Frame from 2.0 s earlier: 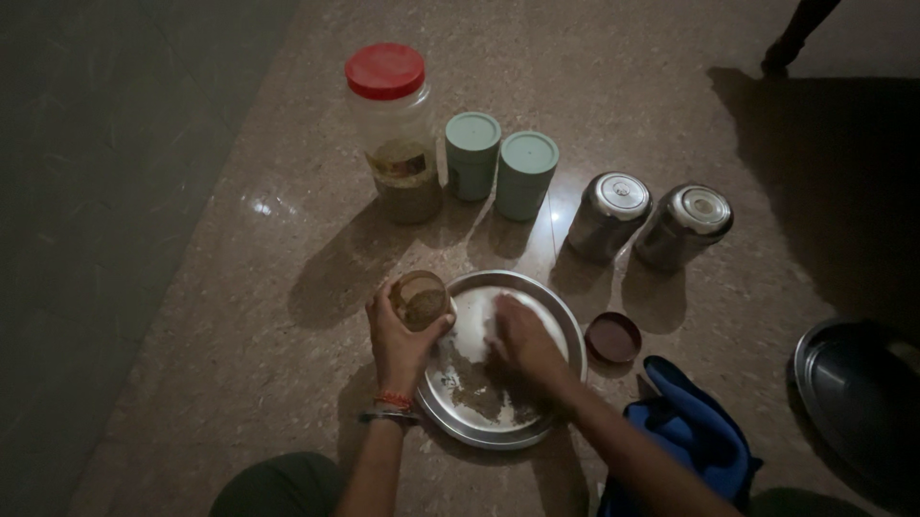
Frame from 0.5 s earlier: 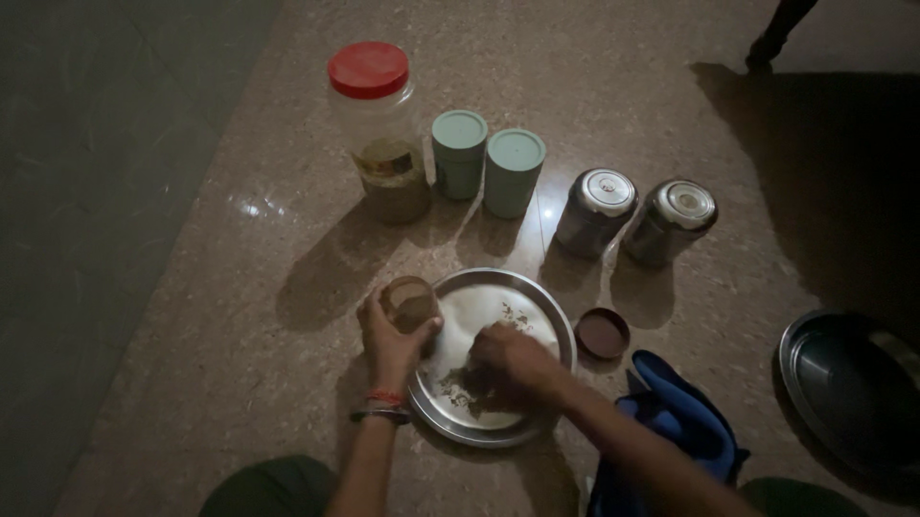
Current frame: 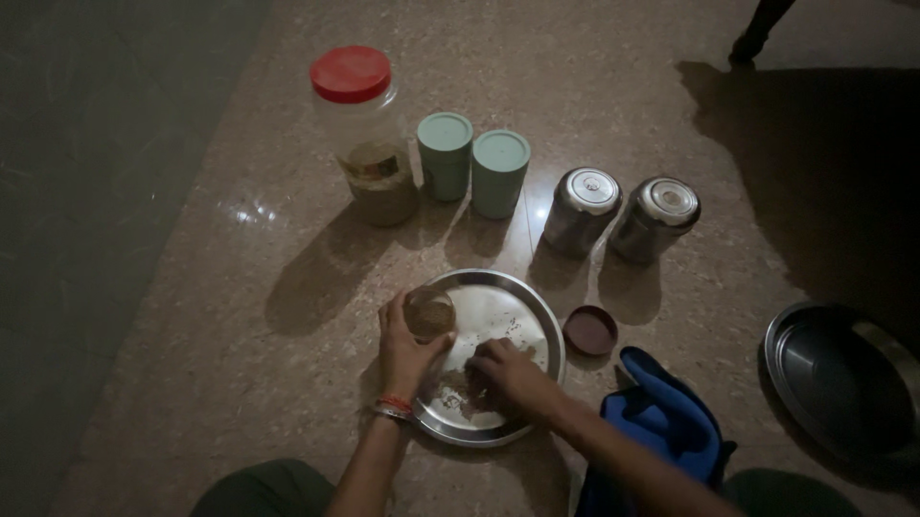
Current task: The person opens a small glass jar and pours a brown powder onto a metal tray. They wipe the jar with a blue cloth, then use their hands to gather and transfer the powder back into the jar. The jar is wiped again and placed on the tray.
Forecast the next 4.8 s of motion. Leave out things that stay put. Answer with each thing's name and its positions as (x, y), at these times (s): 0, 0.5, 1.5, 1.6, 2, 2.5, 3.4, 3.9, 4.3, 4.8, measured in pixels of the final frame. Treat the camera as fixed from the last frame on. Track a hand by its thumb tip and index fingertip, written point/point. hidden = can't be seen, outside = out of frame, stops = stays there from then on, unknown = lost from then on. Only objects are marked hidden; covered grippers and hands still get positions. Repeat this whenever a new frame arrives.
small glass jar: (428, 314) (431, 316) (446, 315) (446, 311) (452, 321) (458, 327) stops
left hand: (452, 338)/(405, 288) (452, 338)/(402, 289) (457, 338)/(411, 285) (456, 338)/(410, 286) (453, 344)/(403, 295) (417, 367)/(415, 351) (439, 385)/(442, 375) (414, 356)/(414, 345) (432, 384)/(435, 375) (442, 395)/(446, 367)
right hand: (489, 385)/(472, 354) (480, 391)/(472, 367) (490, 361)/(489, 319) (491, 394)/(482, 345) (484, 361)/(479, 318) (519, 346)/(520, 323) (521, 403)/(526, 376) (518, 381)/(532, 337) (492, 415)/(505, 360) (485, 445)/(489, 389)

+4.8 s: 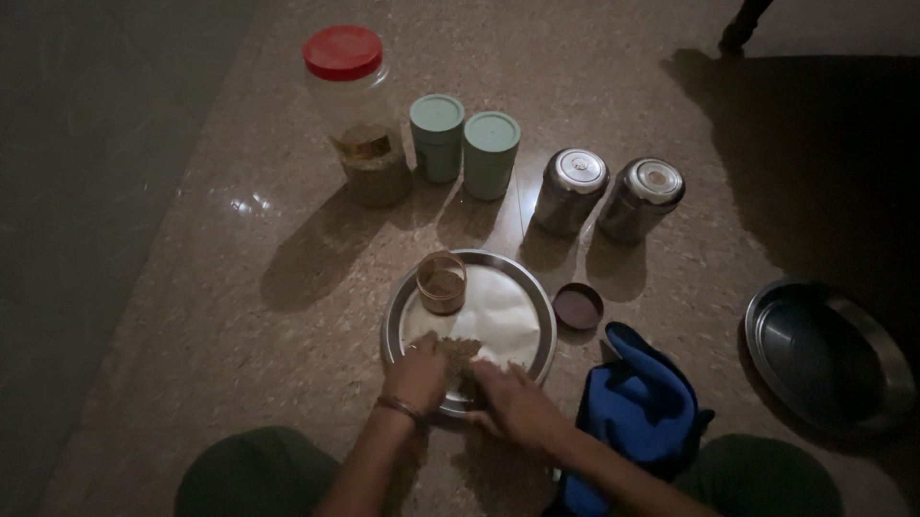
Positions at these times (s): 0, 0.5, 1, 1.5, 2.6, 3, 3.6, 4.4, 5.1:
pile of brown powder: (460, 365) (463, 366) (463, 366) (463, 366) (440, 371) hidden hidden (457, 366) (457, 366)
left hand: (433, 367)/(437, 341) (430, 360)/(434, 354) (431, 363)/(430, 356) (405, 338)/(406, 326) (395, 322)/(390, 311) (395, 322)/(390, 306) (393, 325)/(390, 309) (398, 327)/(391, 310) (408, 347)/(416, 342)
right hand: (474, 414)/(478, 360) (519, 384)/(510, 377) (518, 390)/(514, 385) (505, 349)/(501, 318) (433, 371)/(418, 350) (434, 371)/(421, 343) (425, 316)/(431, 290) (494, 342)/(482, 318) (499, 390)/(496, 368)

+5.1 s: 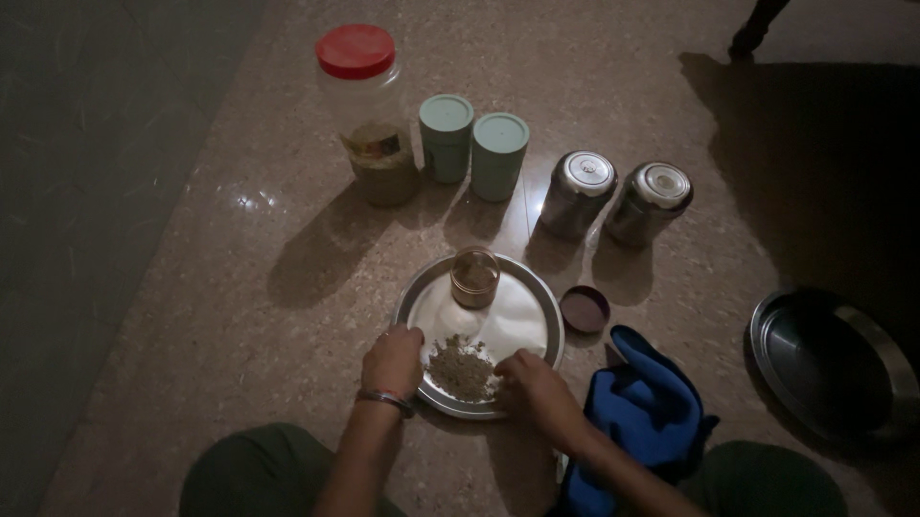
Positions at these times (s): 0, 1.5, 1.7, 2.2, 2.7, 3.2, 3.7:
left hand: (412, 349)/(420, 344) (419, 357)/(427, 352) (419, 357)/(428, 353) (423, 357)/(429, 354) (423, 363)/(430, 360) (426, 368)/(429, 359) (450, 386)/(447, 373)
right hand: (502, 393)/(500, 371) (494, 359)/(495, 356) (491, 357)/(496, 357) (492, 351)/(487, 358) (490, 369)/(478, 357) (476, 390)/(475, 358) (478, 398)/(479, 357)

